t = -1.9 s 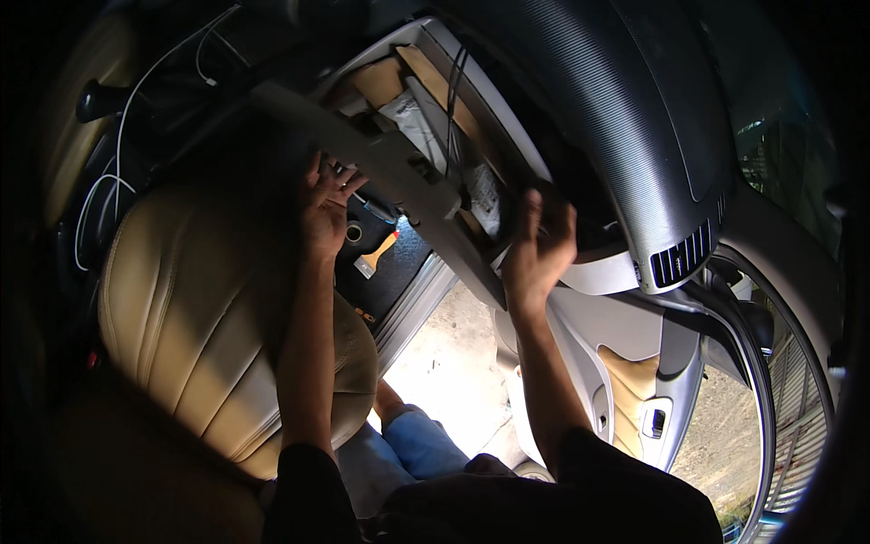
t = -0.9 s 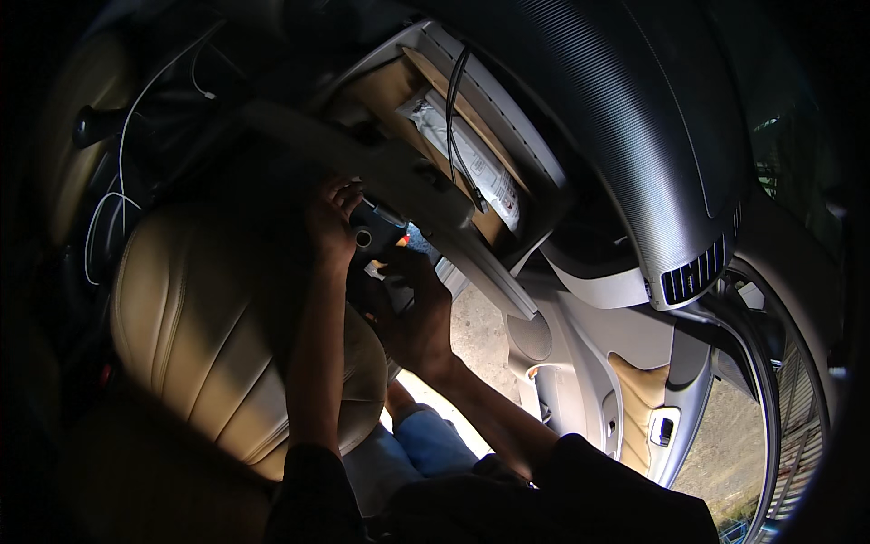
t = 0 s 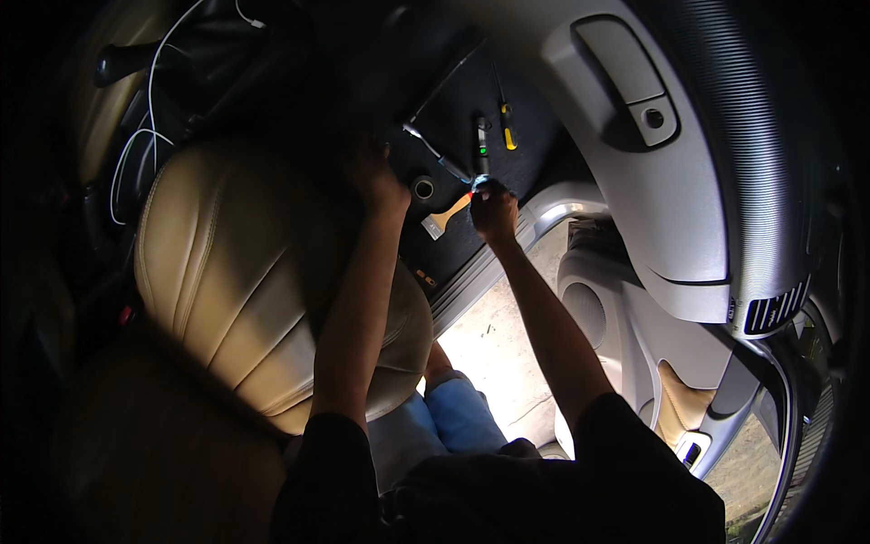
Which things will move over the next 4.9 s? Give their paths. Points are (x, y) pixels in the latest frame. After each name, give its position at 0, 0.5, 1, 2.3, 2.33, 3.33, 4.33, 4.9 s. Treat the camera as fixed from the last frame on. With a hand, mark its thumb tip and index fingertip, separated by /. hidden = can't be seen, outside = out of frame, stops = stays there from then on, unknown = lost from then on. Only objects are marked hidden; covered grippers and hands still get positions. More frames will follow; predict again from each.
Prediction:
ratchet wrench with extension bar: (435, 154) (435, 157) (483, 238) (480, 213) (477, 217) (431, 180) (422, 177) (435, 183)
left hand: (362, 137)/(365, 127) (379, 133)/(384, 124) (438, 151)/(445, 156) (449, 146)/(457, 151) (447, 147)/(453, 150) (421, 143)/(420, 144) (423, 140)/(431, 140) (423, 143)/(421, 143)
right hand: (480, 193)/(482, 186) (437, 181)/(442, 160) (478, 237)/(486, 233) (454, 231)/(462, 218) (452, 241)/(461, 226) (438, 110)/(440, 109) (455, 189)/(457, 184) (466, 241)/(475, 247)

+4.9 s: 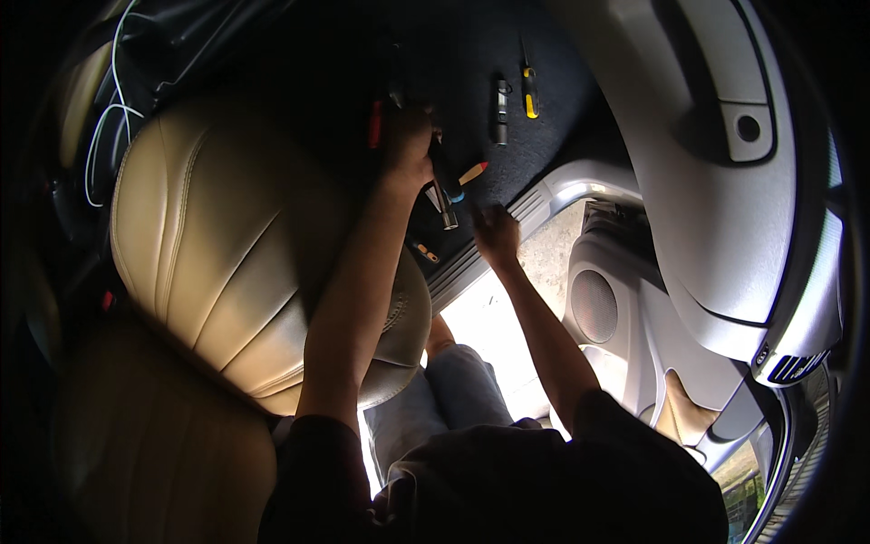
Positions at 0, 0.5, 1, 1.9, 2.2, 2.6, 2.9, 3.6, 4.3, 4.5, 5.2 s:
ratchet wrench with extension bar: (440, 160) (440, 149) (433, 153) (439, 148) (437, 148) (440, 154) (442, 160) (459, 140) (457, 148) (452, 150) (423, 395)
wooden paintbrush with red tip: (468, 177) (466, 150) (447, 153) (455, 148) (451, 148) (453, 169) (455, 172) (461, 180) (468, 181) (472, 185) (438, 434)
black tape roll: hidden hidden hidden hidden (465, 112) (458, 118) (461, 122) (509, 142) (507, 136) (500, 124) (461, 377)
small black flashlight: (500, 112) (500, 112) (500, 112) (500, 112) (500, 112) (500, 112) (500, 112) hidden hidden hidden (505, 500)
yellow-handled screwdriver: (529, 86) (529, 86) (529, 86) (529, 86) (529, 86) (528, 88) hidden hidden hidden hidden (496, 458)
red-handled screwdriver: (375, 121) (375, 121) (375, 121) (375, 121) (375, 121) (375, 121) (375, 121) hidden hidden hidden (505, 479)
silver ring spanner: hidden hidden hidden (464, 94) (451, 106) (449, 125) (450, 129) (494, 150) (493, 144) (487, 134) hidden
slim tool with orange clip: (424, 252) (424, 252) (424, 252) (424, 252) (424, 252) (424, 252) (424, 252) (424, 252) (447, 255) (433, 259) (488, 483)
left hand: (432, 104)/(430, 104) (461, 105)/(463, 103) (453, 97)/(437, 97) (477, 83)/(466, 94) (470, 84)/(462, 94) (466, 95)/(456, 96) (466, 99)/(454, 103) (520, 122)/(505, 128) (519, 124)/(504, 122) (503, 111)/(502, 110) (465, 370)/(468, 369)
right hand: (474, 214)/(484, 220) (467, 122)/(473, 119) (440, 151)/(438, 139) (464, 80)/(467, 76) (476, 87)/(466, 94) (528, 81)/(541, 82) (504, 82)/(525, 89) (416, 186)/(432, 166) (410, 238)/(420, 217) (428, 260)/(436, 236) (481, 469)/(495, 466)

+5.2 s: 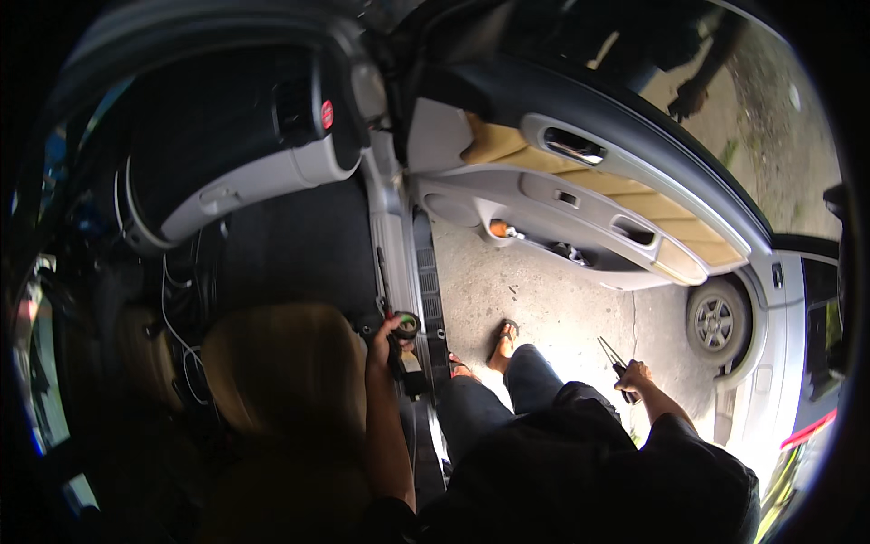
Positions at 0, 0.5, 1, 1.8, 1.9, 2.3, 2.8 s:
ratchet wrench with extension bar: (397, 356) (487, 363) (527, 371) (671, 279) (683, 271) (712, 236) (687, 161)
wooden paintbrush with red tip: (411, 364) (488, 370) (588, 329) (672, 284) (684, 276) (714, 240) (690, 163)
small black flashlight: (627, 382) (646, 475) (661, 476) (737, 391) (754, 361) (772, 254) (746, 187)
yellow-handled screwdriver: (618, 367) (618, 460) (630, 463) (704, 406) (722, 375) (740, 264) (720, 199)
red-handled screwdriver: (621, 370) (624, 463) (637, 466) (709, 405) (728, 373) (755, 259) (733, 190)
left hand: (396, 319)/(405, 319) (512, 363)/(501, 363) (538, 382)/(527, 381) (676, 294)/(673, 288) (689, 284)/(684, 277) (720, 246)/(712, 237) (696, 163)/(686, 158)
right hand: (615, 389)/(630, 374) (602, 466)/(606, 468) (613, 465)/(613, 473) (690, 411)/(690, 419) (709, 384)/(712, 389) (734, 279)/(737, 275) (718, 213)/(721, 213)

